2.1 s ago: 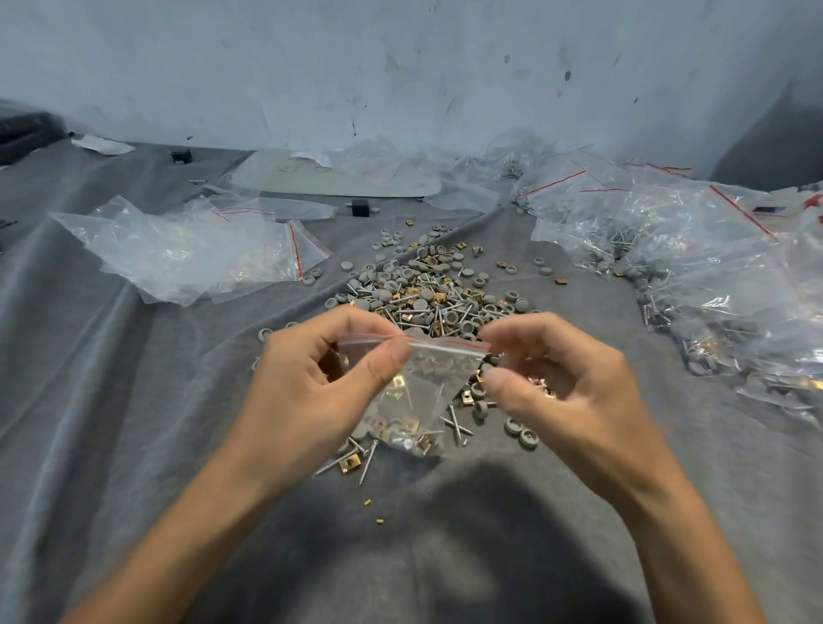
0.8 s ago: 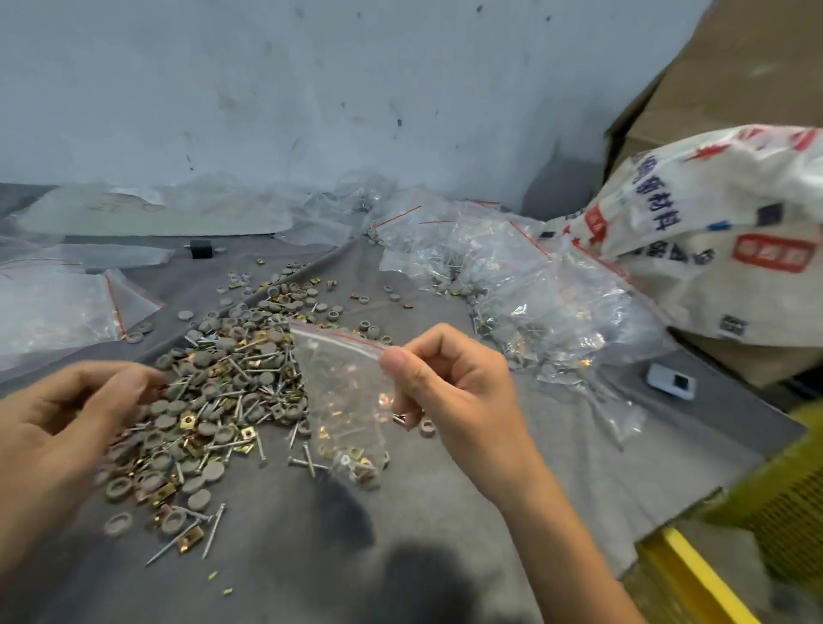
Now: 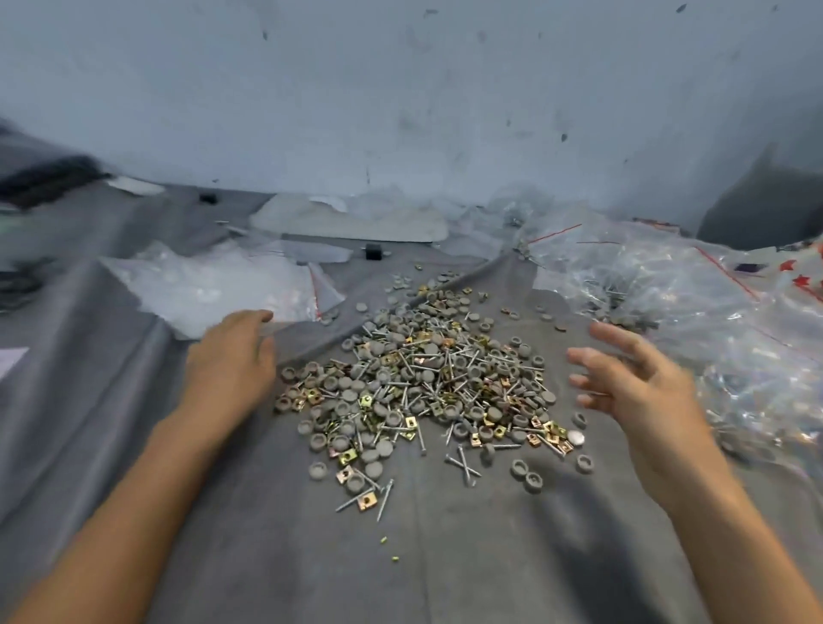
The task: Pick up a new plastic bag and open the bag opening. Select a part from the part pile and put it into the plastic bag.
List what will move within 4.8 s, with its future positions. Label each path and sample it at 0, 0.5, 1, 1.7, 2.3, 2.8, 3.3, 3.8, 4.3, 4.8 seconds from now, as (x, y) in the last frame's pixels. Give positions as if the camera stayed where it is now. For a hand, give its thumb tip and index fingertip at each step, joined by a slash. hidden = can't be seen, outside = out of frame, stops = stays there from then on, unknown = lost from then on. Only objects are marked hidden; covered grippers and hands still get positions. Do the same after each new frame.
clear zip bag with red strip: hidden (284, 293) (328, 310) (390, 376) (433, 364) (445, 381) (452, 468) (469, 447) (540, 385) (500, 418)
left hand: (263, 345)/(266, 318) (277, 311)/(273, 301) (302, 313)/(309, 298) (363, 392)/(366, 370) (368, 378)/(372, 380) (381, 405)/(379, 409) (460, 442)/(475, 433) (463, 469)/(461, 452) (349, 391)/(341, 376) (364, 385)/(353, 361)
right hand: (580, 353)/(587, 326) (474, 376)/(462, 368) (440, 376)/(420, 386) (432, 414)/(410, 387) (481, 371)/(470, 368) (530, 336)/(529, 371) (492, 364)/(510, 394) (512, 355)/(517, 335) (532, 349)/(545, 321) (479, 404)/(479, 374)

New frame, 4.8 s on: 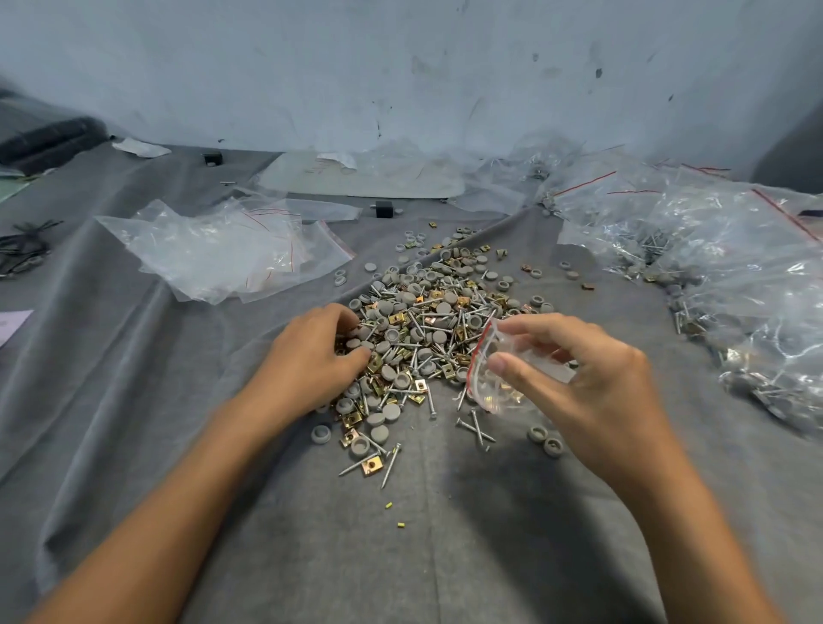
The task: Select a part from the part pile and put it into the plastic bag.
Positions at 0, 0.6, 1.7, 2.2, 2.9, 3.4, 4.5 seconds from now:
clear zip bag with red strip: (517, 380) (507, 387) (502, 380) (497, 381) (493, 391) (496, 398) (508, 376)
grey plastic caps: (352, 344) (354, 336) hidden hidden (443, 368) hidden hidden
left hand: (371, 347)/(360, 322) (358, 339)/(368, 323) (393, 324)/(402, 303) (411, 383)/(412, 366) (446, 370)/(438, 366) (471, 390)/(470, 348) (408, 422)/(394, 411)
right hand: (493, 364)/(494, 331) (487, 375)/(481, 339) (492, 357)/(488, 329) (489, 360)/(484, 331) (484, 364)/(478, 335) (480, 366)/(473, 335) (506, 348)/(499, 320)

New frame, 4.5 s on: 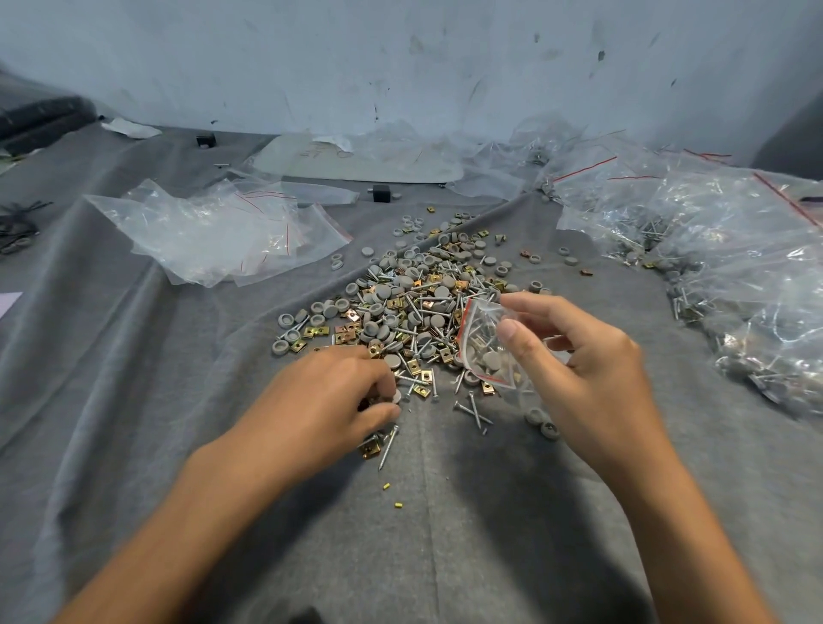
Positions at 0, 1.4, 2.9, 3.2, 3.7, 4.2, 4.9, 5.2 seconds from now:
clear zip bag with red strip: (507, 358) (502, 363) (502, 394) (496, 397) (495, 393) (502, 374) (502, 375) (501, 381)
grey plastic caps: (393, 398) (376, 368) (450, 392) (467, 381) hidden hidden hidden hidden
left hand: (405, 404)/(391, 393) (377, 382)/(400, 367) (445, 386)/(460, 369) (450, 377)/(462, 366) (455, 361)/(462, 350) (392, 396)/(393, 390) (418, 387)/(411, 378) (412, 355)/(409, 362)
right hand: (505, 329)/(498, 301) (506, 330)/(497, 308) (485, 359)/(465, 336) (480, 360)/(461, 342) (484, 355)/(467, 334) (508, 331)/(485, 315) (505, 334)/(489, 322) (499, 338)/(484, 322)

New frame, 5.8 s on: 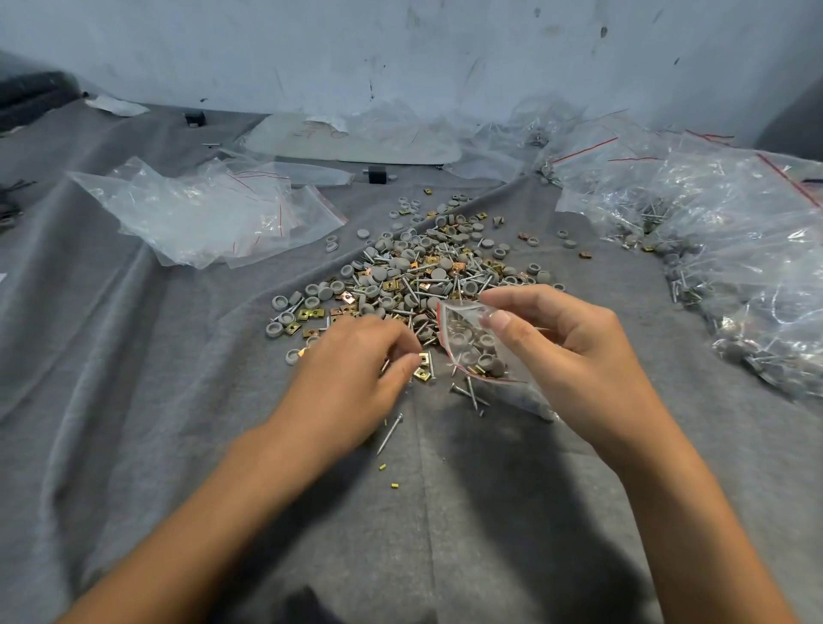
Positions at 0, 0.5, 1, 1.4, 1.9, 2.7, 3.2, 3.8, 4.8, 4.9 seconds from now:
clear zip bag with red strip: (496, 362) (499, 361) (493, 366) (515, 342) (565, 319) (532, 329) (546, 321) (509, 337) (500, 340) (501, 341)
small brass fittings: hidden hidden hidden hidden hidden hidden hidden (415, 322) (460, 324) (466, 329)
left hand: (419, 354)/(418, 355) (428, 352)/(423, 354) (467, 343)/(449, 357) (429, 351)/(428, 340) (442, 337)/(433, 328) (410, 310)/(424, 302) (477, 321)/(462, 318) (420, 323)/(418, 314) (469, 339)/(466, 313) (473, 344)/(471, 317)
right hand: (494, 316)/(482, 302) (496, 319)/(482, 302) (485, 325)/(471, 306) (516, 292)/(515, 289) (604, 251)/(601, 264) (541, 269)/(546, 280) (556, 261)/(560, 270) (511, 285)/(514, 292) (498, 289)/(500, 296) (497, 289)/(501, 296)

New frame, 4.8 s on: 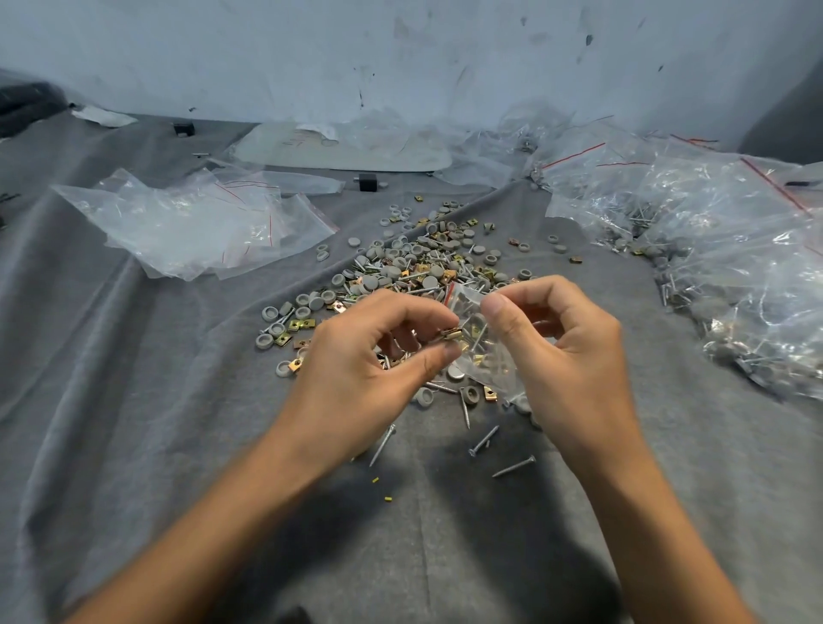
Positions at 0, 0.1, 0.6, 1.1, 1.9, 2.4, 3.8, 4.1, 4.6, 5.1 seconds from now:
clear zip bag with red strip: (491, 350) (493, 350) (494, 358) (525, 345) (541, 342) (537, 343) (521, 360) (521, 349) (515, 348) (511, 350)
small brass fittings: (450, 335) (457, 339) (469, 348) hidden hidden hidden hidden hidden hidden hidden
silver screws: hidden hidden hidden hidden hidden hidden hidden (410, 380) (423, 392) (416, 397)
left hand: (459, 349)/(456, 324) (464, 354)/(461, 327) (466, 360)/(471, 331) (410, 343)/(423, 333) (435, 351)/(413, 354) (399, 355)/(399, 353) (495, 333)/(507, 299) (433, 333)/(422, 342) (431, 388)/(409, 367) (421, 397)/(403, 391)
right hand: (488, 298)/(490, 305) (487, 298)/(491, 305) (485, 298)/(488, 308) (529, 282)/(523, 293) (546, 275)/(541, 284) (540, 279)/(535, 291) (514, 289)/(509, 297) (527, 282)/(519, 291) (519, 285)/(514, 295) (516, 287)/(511, 298)

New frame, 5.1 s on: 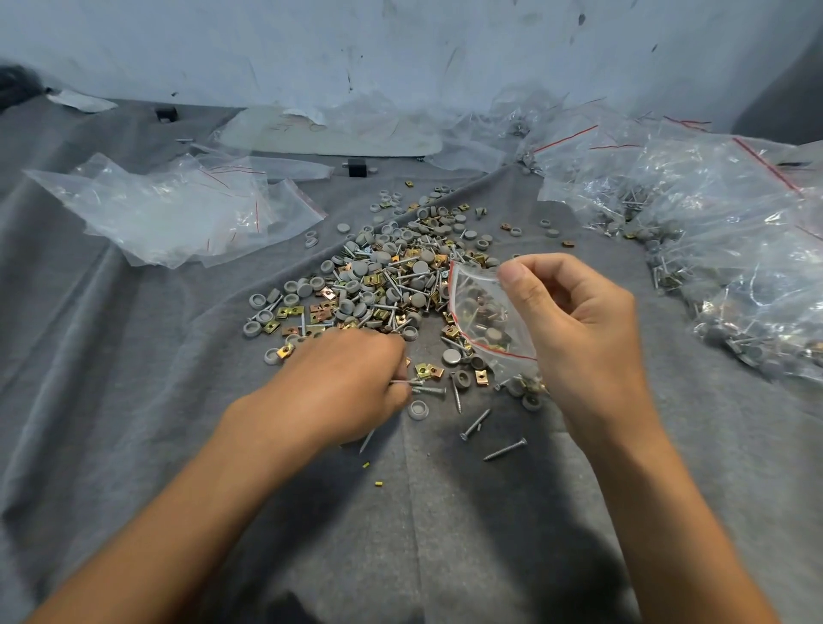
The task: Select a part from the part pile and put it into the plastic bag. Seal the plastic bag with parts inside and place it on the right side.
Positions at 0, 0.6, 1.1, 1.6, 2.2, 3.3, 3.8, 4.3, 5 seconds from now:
clear zip bag with red strip: (502, 332) (500, 332) (498, 336) (498, 338) (511, 317) (501, 324) (482, 308) (487, 296) (466, 269)
silver screws: (406, 382) (394, 297) (452, 302) (472, 323) hidden (472, 401) (467, 382) (480, 399) (471, 362)
left hand: (412, 382)/(394, 377) (399, 305)/(391, 314) (462, 319)/(461, 314) (478, 320)/(483, 306) (468, 251)/(480, 209) (475, 251)/(484, 237) (501, 211)/(505, 211) (462, 171)/(464, 168) (395, 166)/(391, 170)
right hand: (506, 268)/(500, 279) (505, 269)/(499, 280) (499, 272)/(493, 279) (498, 271)/(492, 278) (554, 240)/(531, 252) (582, 199)/(525, 235) (498, 232)/(490, 219) (428, 252)/(439, 261) (586, 209)/(610, 214)

